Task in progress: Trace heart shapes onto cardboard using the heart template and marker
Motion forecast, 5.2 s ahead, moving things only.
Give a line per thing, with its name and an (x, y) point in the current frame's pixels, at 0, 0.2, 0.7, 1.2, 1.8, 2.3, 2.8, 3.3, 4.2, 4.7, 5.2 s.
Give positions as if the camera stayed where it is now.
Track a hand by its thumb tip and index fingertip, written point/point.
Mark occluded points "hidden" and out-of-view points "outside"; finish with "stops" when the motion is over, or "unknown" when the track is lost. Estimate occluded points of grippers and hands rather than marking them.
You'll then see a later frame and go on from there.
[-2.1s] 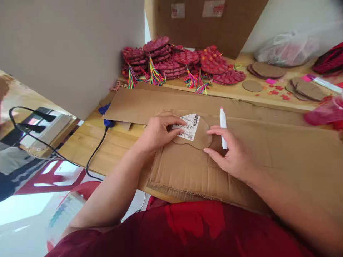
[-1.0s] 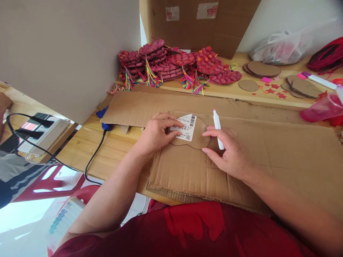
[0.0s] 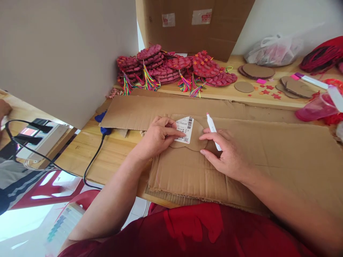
left hand: (177, 134)/(185, 136) (177, 134)/(185, 135) (177, 134)/(185, 136) (175, 134)/(186, 138) (178, 138)/(187, 138) (183, 142)/(187, 138) (183, 142)/(188, 138) (184, 141)/(188, 136) (181, 137)/(188, 135) stops

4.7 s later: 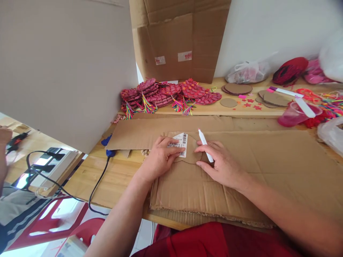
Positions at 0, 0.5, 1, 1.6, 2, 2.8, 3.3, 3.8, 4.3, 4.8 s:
white marker with pink tip: (206, 146) (205, 145) (194, 122) (192, 121) (191, 120) (189, 121) (189, 122) (185, 121) (192, 116) (193, 136)
left hand: (177, 152)/(185, 150) (177, 152)/(185, 149) (182, 157)/(184, 149) (181, 158)/(181, 147) (181, 157)/(181, 147) (180, 156)/(184, 148) (180, 157)/(184, 148) (178, 155)/(183, 149) (178, 155)/(183, 149) (183, 156)/(179, 135)
right hand: (200, 160)/(196, 153) (200, 160)/(196, 153) (194, 135)/(189, 134) (192, 133)/(188, 133) (192, 133)/(188, 133) (189, 132)/(184, 133) (186, 131)/(183, 133) (183, 131)/(182, 134) (190, 128)/(186, 130) (186, 150)/(183, 143)

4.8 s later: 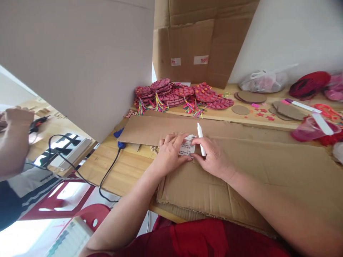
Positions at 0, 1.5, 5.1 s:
cardboard heart template with label: (190, 146) (186, 148) (197, 143)
left hand: (189, 158)/(187, 136) (174, 149)/(168, 140) (217, 158)/(206, 168)

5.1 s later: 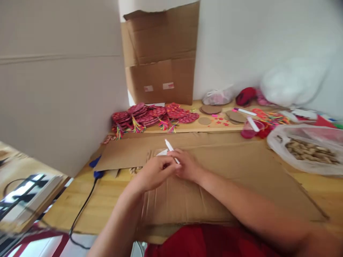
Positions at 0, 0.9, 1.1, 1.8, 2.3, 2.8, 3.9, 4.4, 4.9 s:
white marker with pink tip: (172, 151) (188, 138) (189, 139) (198, 141) (200, 140) (201, 141) (216, 111) (227, 105) (217, 110)
pink marker cap: (214, 116) (215, 116) (215, 116) (210, 117) (208, 127) (206, 129) (228, 103) (238, 103) (228, 109)
left hand: (184, 166)/(178, 177) (194, 139)/(194, 143) (195, 142)/(198, 146) (197, 145)/(202, 147) (194, 144)/(201, 150) (195, 145)/(201, 150) (200, 150)/(199, 144) (202, 157)/(203, 153) (202, 158)/(205, 155)

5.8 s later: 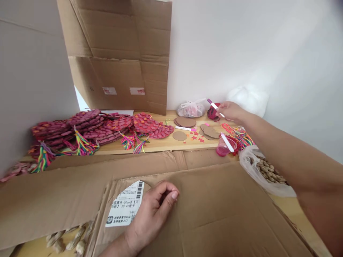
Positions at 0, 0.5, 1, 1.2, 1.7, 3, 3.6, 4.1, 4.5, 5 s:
cardboard heart template with label: (129, 205) (129, 205) (129, 205) (129, 205) (129, 205) (129, 205) (129, 205) (129, 205) (130, 212) (129, 212)
white marker with purple tip: (217, 109) (177, 181) (173, 172) (171, 171) (171, 172) (172, 174) (178, 179) (167, 190) (163, 189) (158, 189)
purple marker cap: (210, 101) (172, 162) (174, 161) (171, 161) (191, 134) (190, 138) stops
left hand: (176, 191)/(177, 198) (175, 187)/(179, 185) (171, 182)/(176, 185) (169, 181)/(174, 189) (170, 185)/(174, 192) (178, 190)/(177, 192) (142, 174)/(159, 182) (111, 188)/(114, 182) (119, 195)/(121, 188) (113, 201)/(116, 193)
right hand: (212, 111)/(212, 112) (171, 187)/(174, 184) (173, 151)/(170, 158) (169, 152)/(168, 163) (189, 119)/(188, 127) (184, 173)/(170, 169) (167, 185)/(166, 180) (155, 207)/(155, 196) (145, 216)/(150, 195) (141, 217)/(142, 197)

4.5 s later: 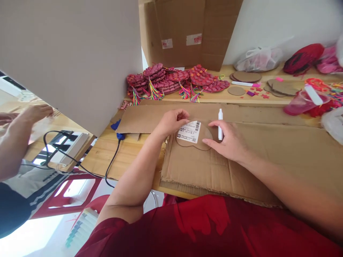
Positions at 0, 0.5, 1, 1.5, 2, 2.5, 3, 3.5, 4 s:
left hand: (188, 121)/(188, 119) (183, 125)/(184, 122) (184, 133)/(188, 123) stops
right hand: (204, 138)/(209, 127) (200, 140)/(202, 127) stops

